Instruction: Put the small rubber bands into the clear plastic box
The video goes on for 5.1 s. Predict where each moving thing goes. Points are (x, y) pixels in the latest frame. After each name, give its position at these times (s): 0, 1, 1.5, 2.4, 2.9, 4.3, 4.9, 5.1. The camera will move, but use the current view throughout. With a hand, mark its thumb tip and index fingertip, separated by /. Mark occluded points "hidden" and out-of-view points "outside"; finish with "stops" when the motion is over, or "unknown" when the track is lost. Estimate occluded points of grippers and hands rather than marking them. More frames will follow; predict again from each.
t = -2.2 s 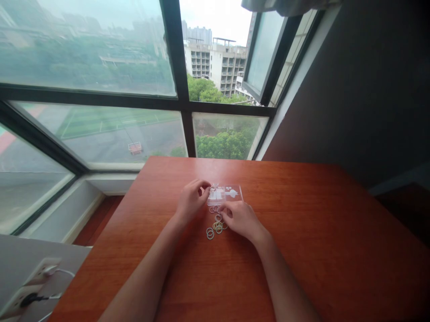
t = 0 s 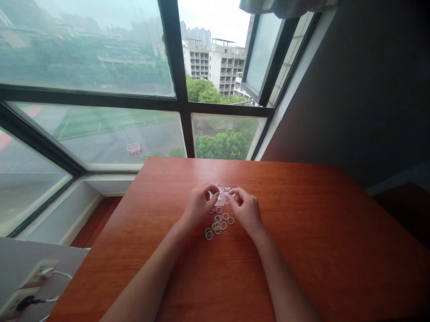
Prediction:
pink rubber band: (219, 210) (218, 209) (220, 208) (217, 190) hidden hidden hidden hidden
pink rubber band: (213, 208) (213, 208) (213, 208) (213, 208) (213, 208) (223, 198) (215, 189) hidden
left hand: (218, 194)/(218, 196) (209, 191)/(212, 189) (209, 191)/(212, 191) (216, 192)/(217, 192) (211, 190)/(214, 188) (222, 201)/(226, 200) (214, 189)/(215, 189) (214, 189)/(215, 188)
right hand: (229, 196)/(228, 198) (221, 211)/(220, 210) (222, 211)/(223, 211) (227, 200)/(226, 200) (226, 203)/(224, 203) (224, 199)/(223, 201) stops

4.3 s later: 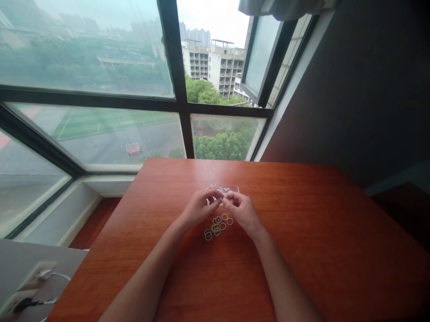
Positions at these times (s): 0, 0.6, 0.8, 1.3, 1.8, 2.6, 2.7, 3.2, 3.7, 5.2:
pink rubber band: (222, 199) (214, 190) hidden hidden hidden hidden hidden hidden hidden hidden
pink rubber band: (210, 211) (210, 211) (210, 211) (208, 212) (218, 206) (221, 196) (216, 193) hidden hidden hidden
left hand: (221, 201)/(225, 201) (213, 190)/(214, 190) (213, 190)/(214, 189) (206, 191)/(210, 190) (211, 193)/(214, 192) (219, 195)/(218, 197) (215, 192)/(215, 194) (210, 189)/(212, 189) (206, 193)/(207, 188) (206, 192)/(207, 187)
right hand: (223, 200)/(222, 202) (223, 200)/(224, 202) (223, 201)/(223, 203) (212, 217)/(211, 216) (218, 207)/(217, 209) (226, 196)/(225, 198) (226, 196)/(226, 198) (226, 200)/(226, 202) (232, 213)/(229, 214) (222, 229)/(216, 226)

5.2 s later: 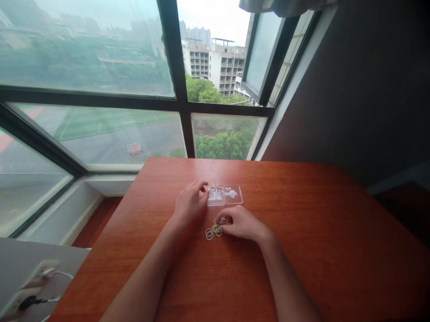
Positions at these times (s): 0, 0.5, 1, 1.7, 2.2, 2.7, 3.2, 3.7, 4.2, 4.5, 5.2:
pale green rubber band: (219, 220) (219, 220) (219, 220) (219, 213) (218, 212) (218, 212) (219, 214) (224, 200) (211, 192) hidden hidden
pale green rubber band: (230, 220) (230, 220) (230, 220) (230, 220) (230, 220) (230, 220) (230, 220) (230, 220) (230, 220) (230, 220) (227, 206)
left hand: (207, 191)/(208, 186) (207, 191)/(209, 187) (207, 191)/(209, 187) (207, 191)/(209, 188) (208, 193)/(211, 190) (209, 194)/(213, 191) (209, 194)/(212, 191) (223, 203)/(222, 206) (207, 197)/(209, 197) (206, 196)/(209, 195) (215, 198)/(217, 199)
right hand: (223, 228)/(217, 225) (227, 222)/(221, 223) (230, 222)/(226, 223) (222, 211)/(221, 211) (226, 214)/(225, 216) (227, 212)/(226, 214) (222, 219)/(219, 220) (226, 203)/(225, 203) (228, 204)/(226, 205) (231, 213)/(229, 215) (231, 205)/(229, 205)

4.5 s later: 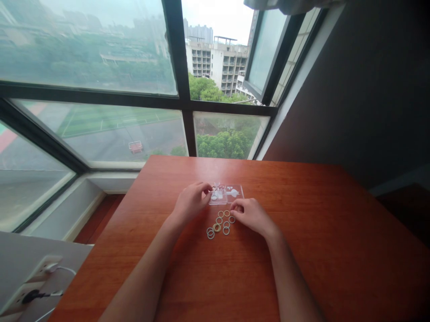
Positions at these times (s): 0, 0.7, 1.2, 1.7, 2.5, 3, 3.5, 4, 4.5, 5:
pale green rubber band: (232, 219) (229, 205) (227, 200) (213, 191) hidden hidden hidden hidden hidden hidden
pale green rubber band: (219, 221) (219, 221) (219, 221) (219, 221) (219, 221) (219, 220) (224, 207) (226, 199) (213, 193) hidden
left hand: (208, 194)/(211, 194) (217, 197)/(219, 198) (224, 202)/(226, 205) (209, 194)/(210, 195) (210, 194)/(213, 194) (211, 195)/(215, 195) (215, 196)/(217, 197) (224, 201)/(225, 203) (211, 194)/(212, 197) (209, 194)/(210, 195)
right hand: (233, 212)/(230, 214) (233, 204)/(231, 204) (231, 202)/(229, 202) (232, 202)/(229, 202) (225, 216)/(219, 217) (222, 219)/(219, 221) (228, 206)/(225, 206) (230, 201)/(228, 201) (231, 202)/(228, 202) (228, 221)/(227, 221)

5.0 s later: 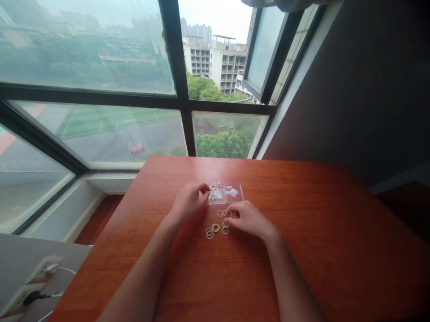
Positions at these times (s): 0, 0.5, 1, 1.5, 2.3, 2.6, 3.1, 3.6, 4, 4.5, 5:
light blue rubber band: (226, 224) (225, 222) (224, 200) (214, 192) hidden hidden hidden hidden hidden hidden hidden
light blue rubber band: (225, 230) (225, 226) (225, 219) (225, 219) (227, 220) (227, 205) (224, 200) (212, 195) hidden hidden hidden
light blue rubber band: (209, 232) (209, 232) (209, 232) (209, 232) (209, 232) (209, 232) (209, 232) (209, 232) (209, 232) (211, 230) (219, 206)
left hand: (208, 194)/(209, 195) (208, 194)/(210, 195) (221, 200)/(222, 202) (211, 197)/(213, 199) (209, 195)/(211, 196) (217, 198)/(218, 200) (221, 202)/(223, 205) (209, 197)/(210, 199) (207, 195)/(210, 195) (208, 196)/(210, 196) (213, 195)/(214, 197)
right hand: (227, 220)/(226, 221) (227, 223)/(225, 224) (229, 202)/(229, 204) (230, 205)/(229, 208) (231, 218)/(231, 221) (230, 204)/(229, 205) (229, 202)/(228, 202) (228, 203)/(227, 204) (218, 218)/(216, 218) (215, 230)/(212, 232) (220, 208)/(219, 209)

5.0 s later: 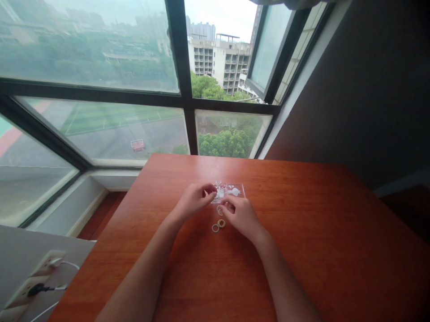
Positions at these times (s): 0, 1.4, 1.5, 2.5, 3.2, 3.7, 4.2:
light blue rubber band: (215, 228) (215, 228) (216, 229) (225, 199) (214, 191) hidden hidden
yellow rubber band: (221, 224) (221, 224) (221, 224) (221, 224) (221, 224) (222, 223) (226, 196)
left hand: (215, 194)/(216, 196) (210, 194)/(212, 195) (210, 194)/(212, 195) (222, 200)/(223, 202) (211, 194)/(212, 195) (211, 194)/(213, 195) (220, 197)/(222, 198)
right hand: (222, 207)/(221, 207) (219, 225)/(215, 225) (217, 227)/(215, 228) (227, 200)/(228, 202) (226, 211)/(225, 212) (223, 221)/(223, 221) (230, 200)/(229, 201)

